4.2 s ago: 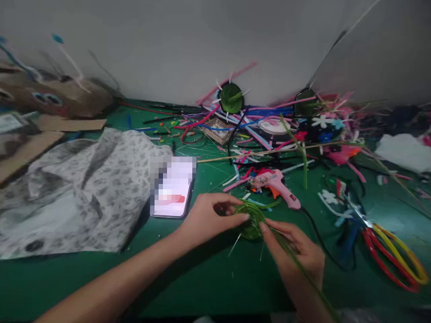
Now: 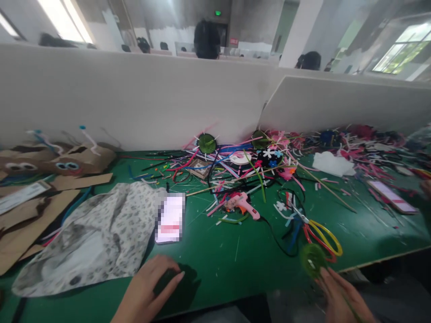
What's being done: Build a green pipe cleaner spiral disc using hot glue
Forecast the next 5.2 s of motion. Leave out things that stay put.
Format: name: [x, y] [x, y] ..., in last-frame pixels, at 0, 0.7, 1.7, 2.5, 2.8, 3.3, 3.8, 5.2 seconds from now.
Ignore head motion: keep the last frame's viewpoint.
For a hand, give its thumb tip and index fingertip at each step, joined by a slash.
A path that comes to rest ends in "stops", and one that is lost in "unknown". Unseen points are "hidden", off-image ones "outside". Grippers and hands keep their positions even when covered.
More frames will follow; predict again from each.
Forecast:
green pipe cleaner spiral disc: [313, 260] [280, 231] [229, 209] [231, 215] [234, 220] [238, 222] [224, 204] [208, 204]
left hand: [181, 277]/[179, 275] [182, 249]/[165, 273] [185, 186]/[188, 189] [184, 186]/[184, 183] unknown
right hand: [326, 277]/[330, 274] [285, 236]/[291, 234] [236, 205]/[240, 208] [237, 214]/[242, 213] [241, 218]/[245, 219] [245, 220]/[248, 223] [232, 205]/[234, 204] [219, 210]/[220, 209]

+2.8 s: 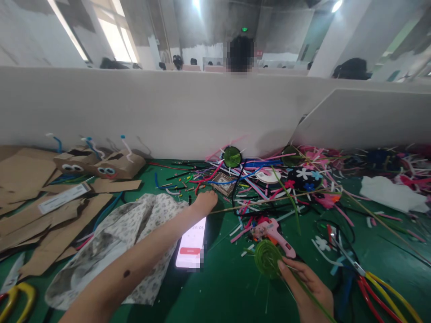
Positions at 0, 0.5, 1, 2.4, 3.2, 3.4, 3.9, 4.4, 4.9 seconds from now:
green pipe cleaner spiral disc: [269, 258] [273, 261] [258, 236] [243, 239] [246, 240] [247, 241] [242, 251] [235, 273] [229, 273]
thin white stick: hidden hidden [222, 211] hidden hidden hidden hidden [226, 239] [232, 239]
right hand: [280, 261]/[281, 259] [286, 264]/[285, 264] [269, 241]/[269, 238] [256, 248]/[256, 245] [259, 248]/[260, 246] [259, 247]/[261, 246] [254, 251]/[255, 251] [246, 263]/[247, 266] [243, 271]/[236, 272]

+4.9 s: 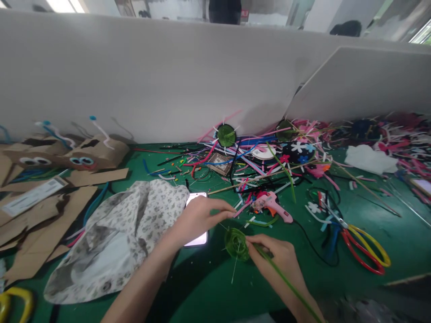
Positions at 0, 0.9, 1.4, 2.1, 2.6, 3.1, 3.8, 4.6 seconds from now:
green pipe cleaner spiral disc: [238, 244] [269, 231] [253, 254] [255, 238] [267, 231] [274, 240] [254, 221] [249, 219]
thin white stick: [239, 214] [250, 213] [235, 230] hidden hidden hidden hidden hidden
left hand: [235, 215]/[238, 216] [237, 213]/[241, 215] [232, 219]/[231, 219] [244, 232]/[246, 235] [223, 201]/[229, 188] [270, 235]/[265, 230] [254, 214]/[253, 216] [252, 208]/[248, 211]
right hand: [251, 241]/[244, 242] [283, 235]/[284, 231] [269, 252]/[265, 253] [266, 239]/[258, 238] [283, 238]/[281, 234] [288, 242]/[284, 236] [267, 219]/[265, 216] [270, 223]/[270, 207]

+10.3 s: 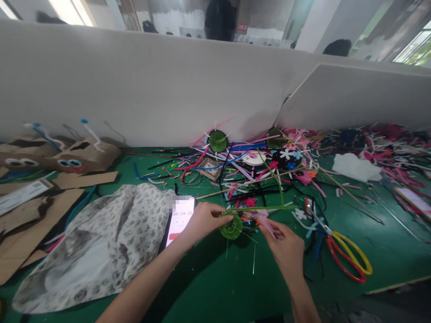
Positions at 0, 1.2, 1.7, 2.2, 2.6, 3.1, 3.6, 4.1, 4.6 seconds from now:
green pipe cleaner spiral disc: [231, 225] [231, 227] [230, 228] [225, 249] [216, 257] [217, 256] [218, 252] stops
left hand: [231, 216]/[215, 222] [231, 218]/[215, 226] [231, 218]/[214, 226] [230, 239]/[225, 240] [224, 246]/[219, 246] [224, 247]/[222, 246] [225, 242]/[219, 244] [225, 242]/[222, 240] [226, 240]/[225, 235]
right hand: [262, 225]/[267, 222] [262, 225]/[267, 221] [261, 222]/[268, 219] [256, 220]/[264, 215] [251, 256]/[260, 223] [251, 242]/[248, 242] [252, 252]/[249, 253] [251, 257]/[249, 258] [253, 253]/[248, 251]

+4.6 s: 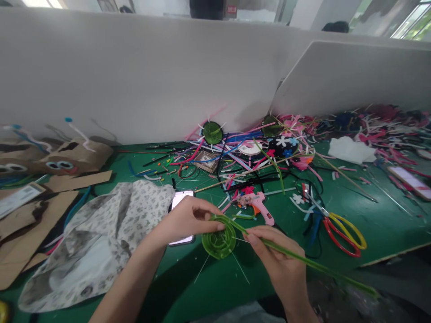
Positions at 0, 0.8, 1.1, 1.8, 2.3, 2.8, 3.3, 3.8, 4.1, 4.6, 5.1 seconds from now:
green pipe cleaner spiral disc: [219, 238] [217, 225] [218, 225] [227, 212] [224, 215] [223, 216] [242, 220] [237, 240] [236, 243] [234, 232] [224, 209]
left hand: [224, 227]/[224, 223] [221, 213]/[221, 208] [221, 213]/[221, 209] [229, 205]/[231, 203] [232, 208]/[234, 200] [232, 204]/[233, 202] [197, 190]/[191, 195] [218, 205]/[222, 199] [232, 230]/[231, 228] [231, 221]/[221, 230] [218, 201]/[210, 213]
right hand: [252, 237]/[247, 236] [257, 239]/[245, 227] [254, 252]/[252, 232] [248, 223]/[253, 223] [247, 217]/[250, 217] [245, 221]/[248, 220] [255, 207]/[258, 207] [242, 217]/[244, 216] [240, 220]/[236, 222] [235, 197]/[230, 191] [254, 201]/[255, 195]

